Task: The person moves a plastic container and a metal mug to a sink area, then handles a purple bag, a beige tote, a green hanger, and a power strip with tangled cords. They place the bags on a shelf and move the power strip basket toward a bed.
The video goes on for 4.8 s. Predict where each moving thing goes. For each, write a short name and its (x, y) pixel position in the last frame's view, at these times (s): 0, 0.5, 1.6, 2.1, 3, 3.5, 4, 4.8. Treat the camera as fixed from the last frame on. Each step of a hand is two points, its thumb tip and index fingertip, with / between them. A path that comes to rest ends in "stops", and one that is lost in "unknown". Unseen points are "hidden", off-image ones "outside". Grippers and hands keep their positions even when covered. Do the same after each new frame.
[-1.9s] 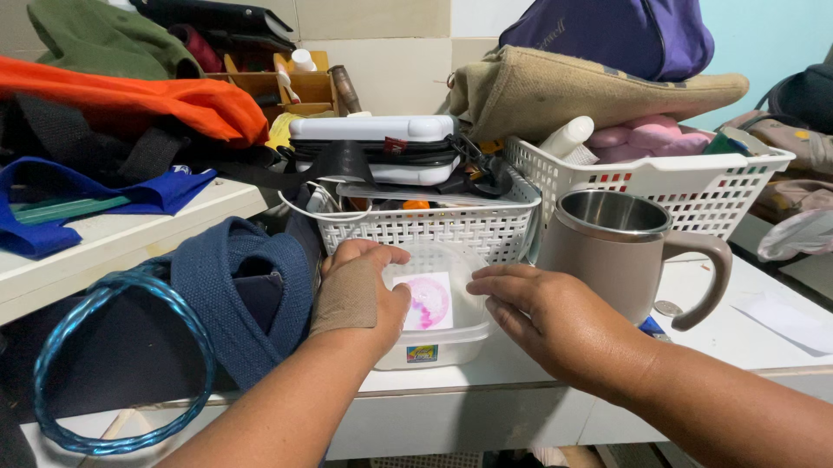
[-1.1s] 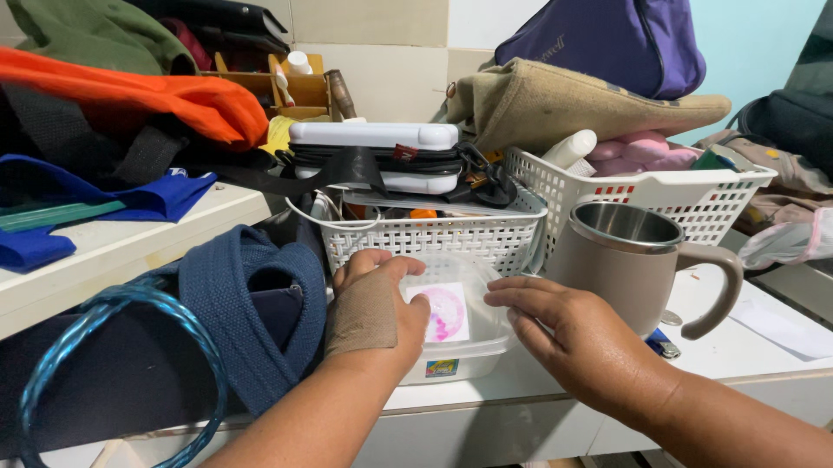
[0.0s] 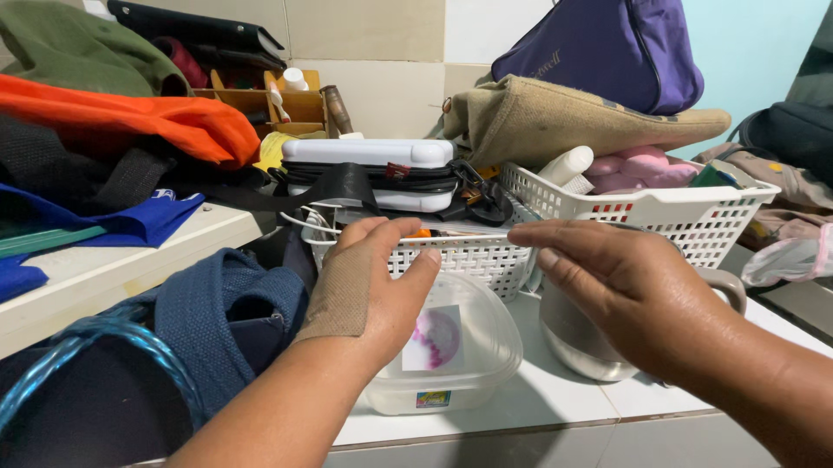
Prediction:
clear plastic container with pink sticker: (440, 344) (438, 342) outside hidden hidden hidden hidden hidden
taupe metal mug with handle: (592, 325) (592, 325) (699, 436) hidden hidden hidden hidden hidden
left hand: (431, 257)/(414, 223) (382, 330)/(382, 275) outside/(279, 458) unknown
right hand: (545, 260)/(518, 242) (534, 291)/(512, 233) (729, 325)/(727, 364) outside unknown

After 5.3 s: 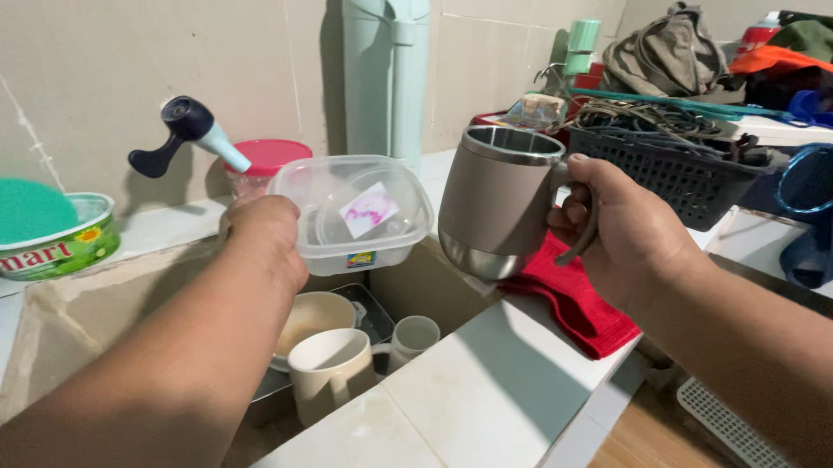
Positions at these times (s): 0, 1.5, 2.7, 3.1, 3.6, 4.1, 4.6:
clear plastic container with pink sticker: (353, 214) (300, 271) (346, 300) stops
taupe metal mug with handle: (497, 202) (414, 212) (315, 237) (39, 379) outside outside outside
left hand: (293, 212)/(276, 191) (242, 268)/(228, 261) (96, 278)/(55, 232) outside unknown
right hand: (574, 160)/(569, 178) (472, 186)/(465, 205) (416, 166)/(410, 194) (239, 177)/(251, 238) outside outside outside/(12, 467)

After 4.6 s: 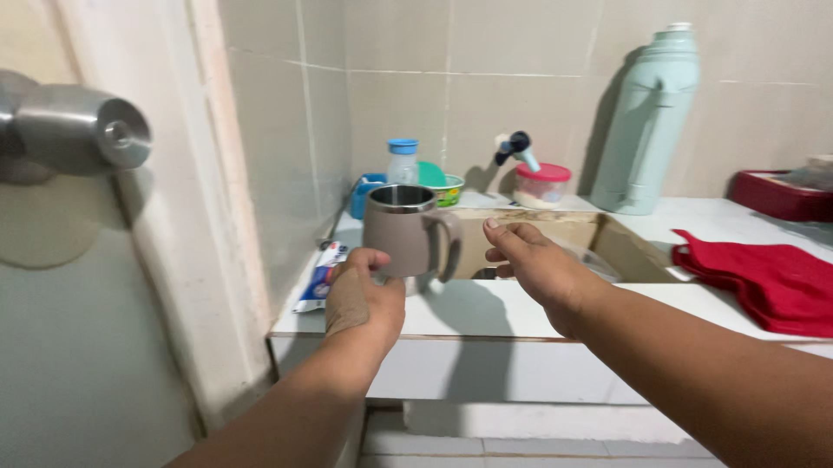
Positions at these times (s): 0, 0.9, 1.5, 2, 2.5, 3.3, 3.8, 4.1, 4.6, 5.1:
left hand: (395, 280)/(380, 261) outside outside unknown
right hand: (491, 224)/(490, 240) outside outside unknown

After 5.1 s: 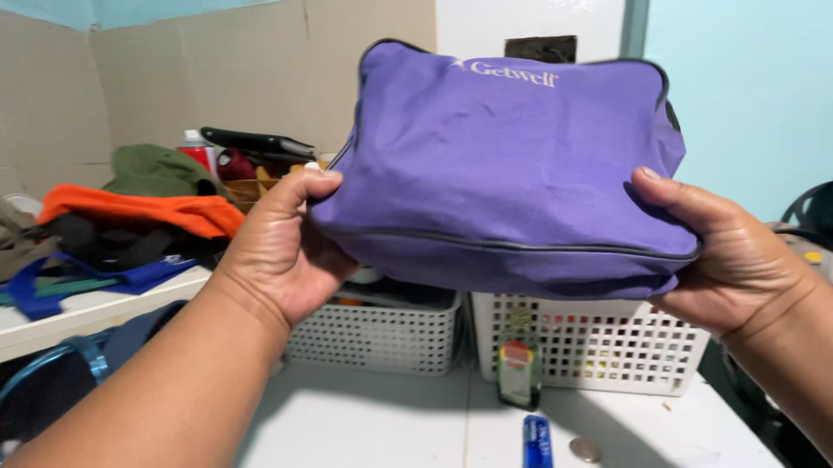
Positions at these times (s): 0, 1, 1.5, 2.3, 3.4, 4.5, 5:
purple Getwell bag: (505, 172) outside hidden hidden hidden hidden hidden
left hand: (333, 170)/(365, 159) (37, 427)/(222, 444) outside unknown
right hand: (640, 180)/(608, 195) (526, 447)/(527, 416) unknown

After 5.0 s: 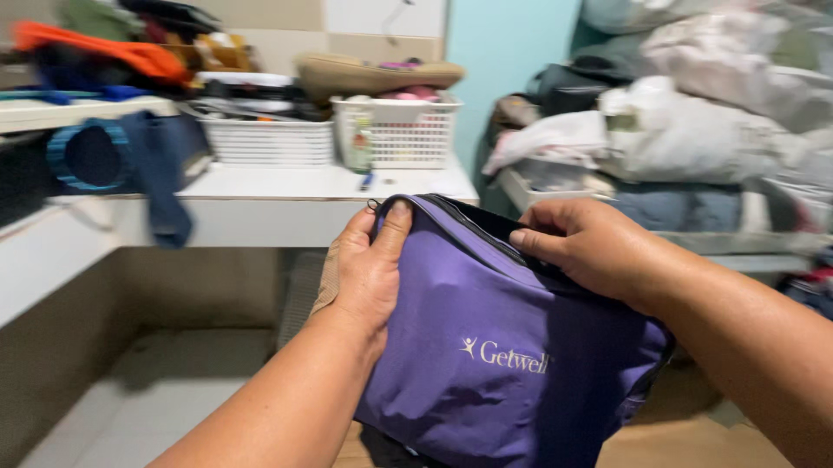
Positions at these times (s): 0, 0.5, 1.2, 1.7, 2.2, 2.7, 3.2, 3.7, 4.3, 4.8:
purple Getwell bag: (508, 344) (641, 300) (715, 236) outside outside outside outside outside (825, 183) outside
left hand: (403, 205)/(410, 209) (538, 209)/(550, 215) (608, 213)/(631, 270) (750, 208)/(747, 244) outside outside outside outside outside outside
right hand: (509, 238)/(512, 254) (651, 156)/(665, 180) (768, 107)/(769, 124) outside outside outside outside outside (812, 144)/(810, 143) (829, 104)/(828, 100)

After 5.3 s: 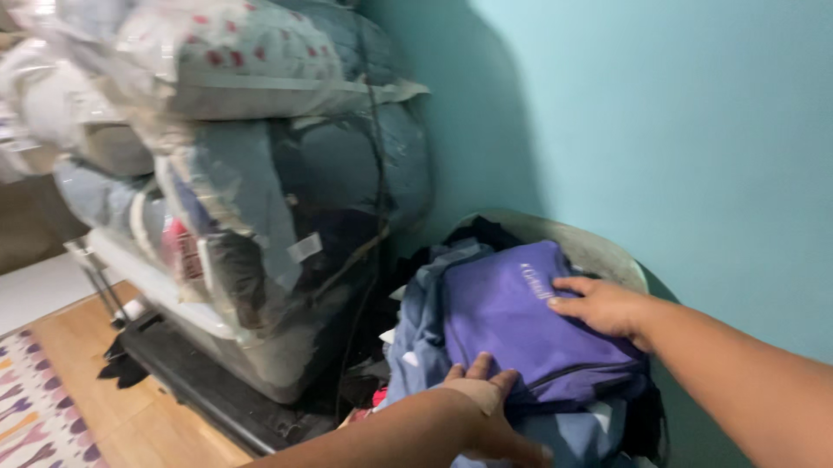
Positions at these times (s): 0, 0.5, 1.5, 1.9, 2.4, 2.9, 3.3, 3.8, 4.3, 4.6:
purple Getwell bag: (536, 325) (516, 325) hidden hidden hidden hidden hidden hidden hidden hidden
folded beige tote bag: (36, 28) (36, 28) (36, 28) (36, 28) (36, 28) (36, 28) (36, 28) (36, 28) (36, 28) (100, 45)
left hand: (551, 458)/(506, 377) (485, 317)/(435, 267) outside outside outside outside outside (25, 72)/(29, 56) (68, 75)/(75, 63) (80, 69)/(91, 63)
right hand: (558, 309)/(560, 289) (489, 316)/(498, 260) outside outside outside outside outside (24, 71)/(21, 45) (67, 60)/(61, 30) (103, 64)/(109, 39)

